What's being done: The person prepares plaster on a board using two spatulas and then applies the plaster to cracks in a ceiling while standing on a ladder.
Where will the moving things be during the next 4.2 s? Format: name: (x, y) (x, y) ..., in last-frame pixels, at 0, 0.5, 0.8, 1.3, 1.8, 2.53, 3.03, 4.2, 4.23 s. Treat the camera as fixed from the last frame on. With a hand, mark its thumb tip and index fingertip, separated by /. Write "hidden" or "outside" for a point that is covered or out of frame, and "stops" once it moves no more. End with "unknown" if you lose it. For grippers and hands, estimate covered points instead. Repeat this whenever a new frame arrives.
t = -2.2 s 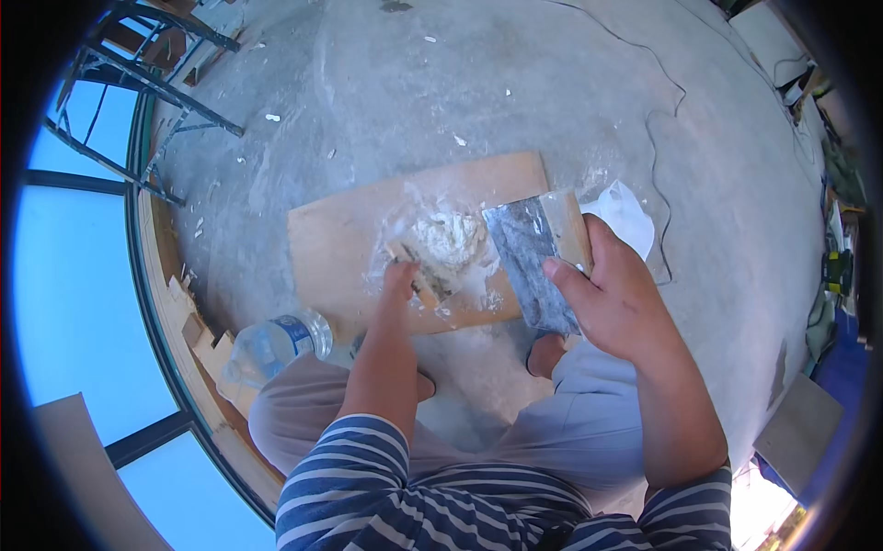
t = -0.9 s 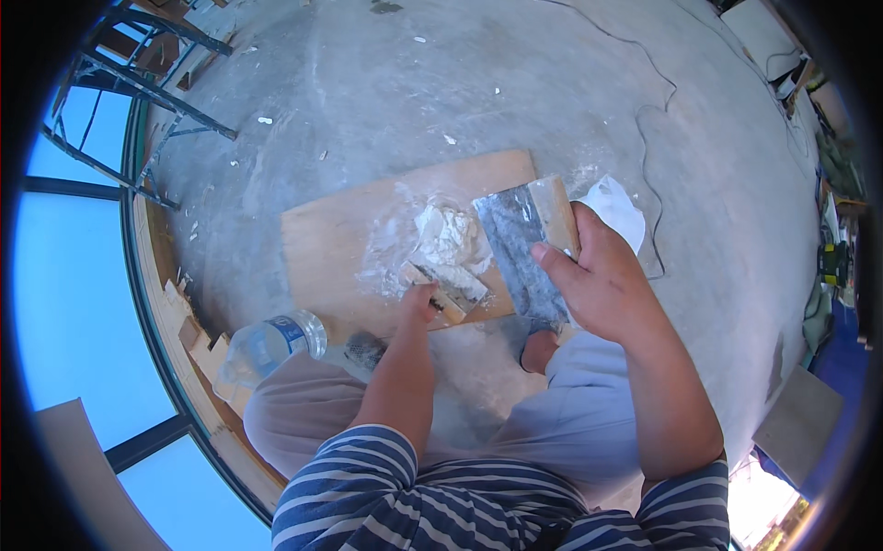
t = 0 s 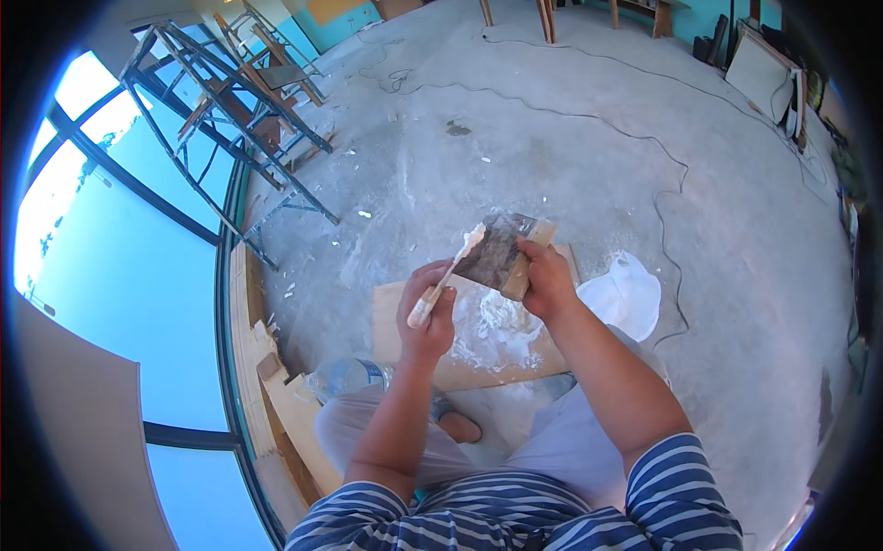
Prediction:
large spatula with plaster-stained orange handle: (446, 275) (451, 267) (436, 265) (388, 251) (418, 295) (455, 214) (541, 199) (526, 248) (526, 251)
small spatula with plain wooden handle: (505, 255) (511, 258) (505, 258) (497, 269) (497, 275) (500, 248) (518, 232) (419, 276) (410, 275)
left hand: (447, 285)/(440, 268) (440, 296)/(444, 274) (417, 307)/(426, 277) (347, 232)/(365, 226) (403, 257)/(415, 260) (457, 251)/(468, 236) (515, 286)/(515, 276) (385, 282)/(401, 264) (383, 283)/(394, 266)
right hand: (519, 237)/(515, 234) (527, 244)/(523, 237) (524, 243)/(520, 235) (516, 249)/(494, 252) (514, 258)/(491, 255) (534, 229)/(502, 228) (557, 220)/(533, 218) stops

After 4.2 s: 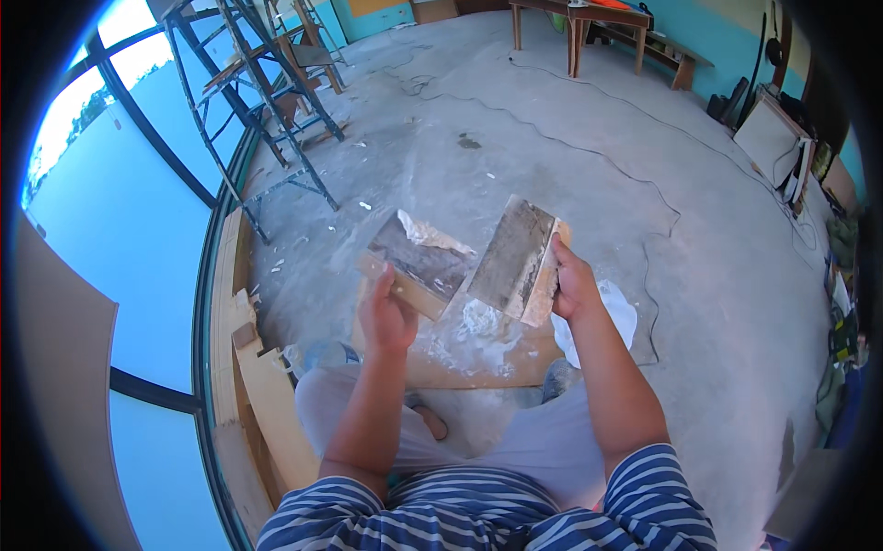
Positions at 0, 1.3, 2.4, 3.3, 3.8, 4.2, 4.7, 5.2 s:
large spatula with plaster-stained orange handle: (521, 262) (552, 247) (560, 258) (554, 259) (552, 254) (551, 254) (553, 247) (527, 270)
small spatula with plain wooden handle: (417, 264) (426, 306) (468, 335) (471, 348) (454, 230) (506, 249) (478, 258) (458, 248)
left hand: (391, 268)/(403, 254) (417, 304)/(410, 297) (460, 343)/(468, 339) (461, 347)/(465, 349) (441, 241)/(434, 224) (492, 270)/(496, 252) (466, 273)/(473, 258) (438, 220)/(454, 224)
right hand: (555, 232)/(529, 238) (579, 234)/(564, 233) (589, 240)/(575, 238) (585, 240)/(574, 238) (577, 239)/(564, 240) (572, 237)/(553, 237) (586, 233)/(564, 229) (544, 243)/(526, 252)

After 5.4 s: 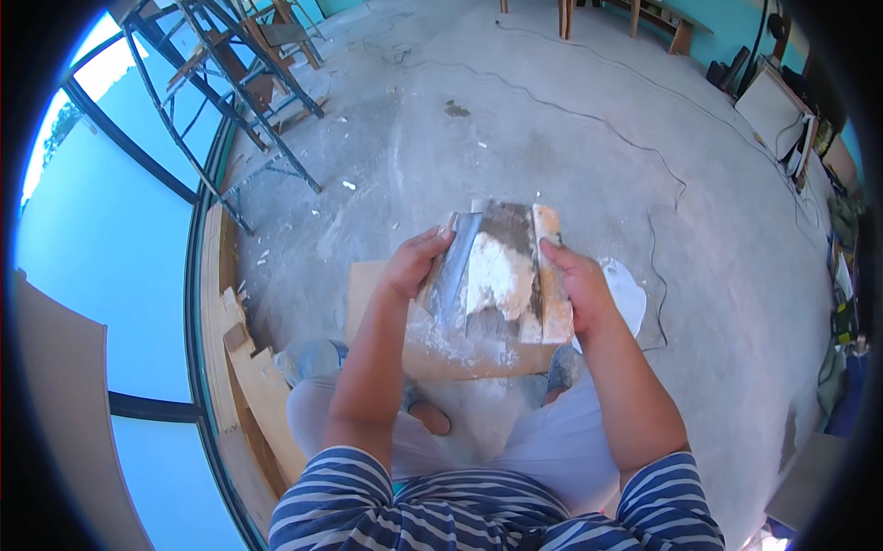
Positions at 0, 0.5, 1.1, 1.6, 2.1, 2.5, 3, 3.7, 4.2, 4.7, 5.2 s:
large spatula with plaster-stained orange handle: (519, 273) (575, 245) (571, 240) (567, 236) (576, 245) (574, 244) (566, 234) (523, 242) (528, 235) (534, 244) (593, 253)
small spatula with plain wooden handle: (450, 264) (450, 311) (464, 330) (449, 293) (480, 318) (472, 338) (447, 271) (467, 252) (412, 246) (442, 263) (439, 327)
left hand: (446, 230)/(457, 233) (437, 314)/(441, 308) (454, 334)/(462, 331) (442, 289)/(441, 278) (484, 328)/(493, 323) (481, 349)/(486, 348) (437, 279)/(441, 267) (450, 289)/(464, 266) (402, 264)/(409, 246) (429, 245)/(431, 244) (430, 319)/(423, 322)
right hand: (542, 241)/(523, 249) (606, 223)/(583, 219) (602, 222)/(580, 219) (595, 219)/(575, 217) (611, 226)/(592, 224) (606, 226)/(585, 223) (593, 218)/(578, 217) (551, 225)/(528, 223) (560, 220)/(529, 219) (556, 225)/(533, 229) (622, 231)/(599, 225)

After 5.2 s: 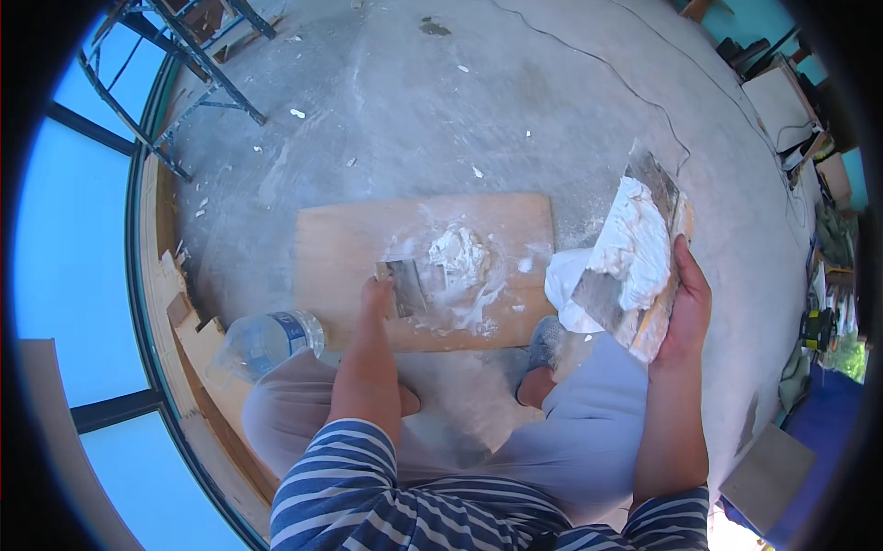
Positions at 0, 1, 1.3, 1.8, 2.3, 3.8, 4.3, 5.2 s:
large spatula with plaster-stained orange handle: (635, 255) (544, 254) (538, 276) (555, 267) (550, 264) (557, 149) hidden hidden
small spatula with plain wooden handle: (402, 288) (396, 174) (467, 259) (365, 281) (448, 335) (452, 264) hidden hidden
left hand: (391, 279)/(382, 282) (386, 210)/(372, 177) (432, 302)/(464, 284) (366, 319)/(369, 296) (430, 354)/(423, 328) (447, 242)/(440, 254) unknown
right hand: (681, 238)/(647, 218) (596, 230)/(557, 226) (598, 247)/(550, 237) (612, 252)/(576, 229) (610, 249)/(582, 225) (623, 162)/(588, 146) unknown

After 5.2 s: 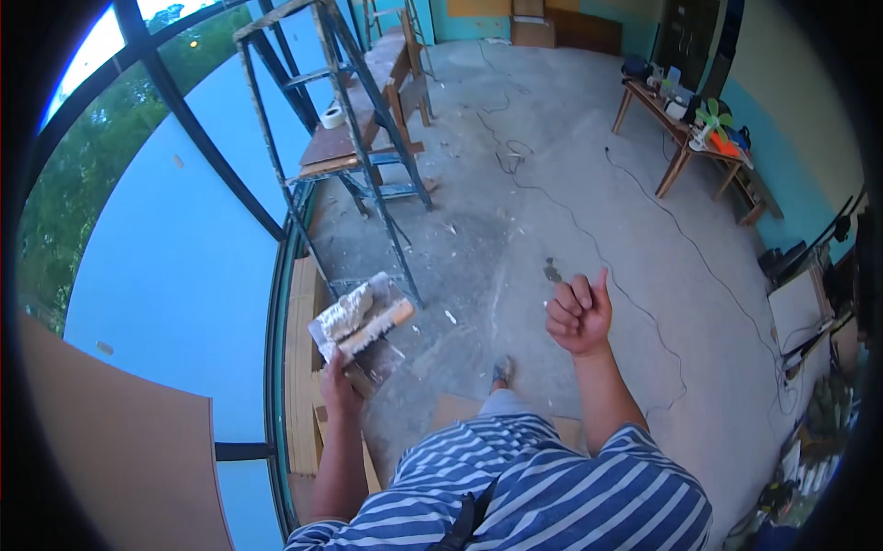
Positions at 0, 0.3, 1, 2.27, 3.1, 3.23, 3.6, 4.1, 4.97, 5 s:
large spatula with plaster-stained orange handle: (362, 318) (435, 207) (502, 142) (463, 75) (456, 45) (454, 42) (456, 34) (462, 21) (454, 14) (454, 15)
small spatula with plain wooden handle: (374, 366) (439, 257) (463, 136) (457, 88) (450, 50) (448, 48) (450, 38) (460, 26) (445, 16) (444, 17)
left hand: (338, 351)/(353, 344) (398, 231)/(415, 229) (473, 110)/(482, 121) (446, 64)/(453, 70) (442, 39)/(449, 43) (441, 38)/(447, 41) (443, 29)/(448, 32) (450, 20)/(455, 23) (445, 14)/(445, 17) (442, 15)/(443, 18)
right hand: (602, 269)/(588, 305) (588, 178)/(581, 208) (577, 95)/(570, 116) (551, 12)/(528, 9) outside outside outside (514, 37)/(515, 39) (461, 10)/(459, 12) (461, 11)/(458, 13)

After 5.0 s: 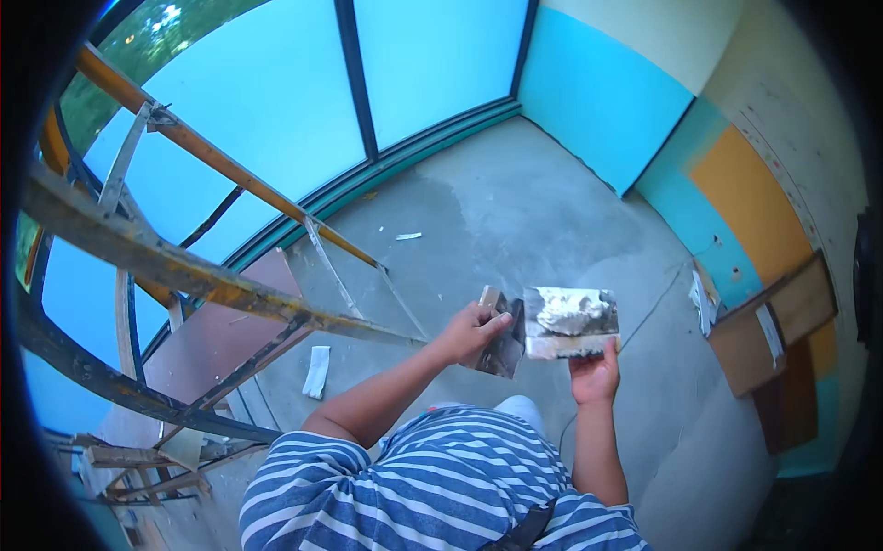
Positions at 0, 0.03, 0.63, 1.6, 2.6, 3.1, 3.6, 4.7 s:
large spatula with plaster-stained orange handle: (573, 322) (576, 317) (527, 169) (293, 149) (164, 305) (161, 371) (179, 404) (176, 408)
small spatula with plain wooden handle: (495, 332) (498, 319) (385, 218) (258, 183) (167, 270) (176, 255) (176, 289) (190, 411)
left hand: (505, 320)/(498, 327) (498, 309)/(491, 315) (380, 216)/(376, 223) (260, 185)/(255, 184) (173, 262)/(168, 268) (166, 236)/(170, 228) (164, 276)/(170, 267) (180, 402)/(187, 406)
right hand: (610, 338)/(597, 330) (614, 331)/(599, 321) (553, 151)/(532, 157) (288, 133)/(281, 146) (153, 298)/(157, 309) (150, 370)/(156, 379) (169, 411)/(179, 416) (169, 420)/(179, 419)

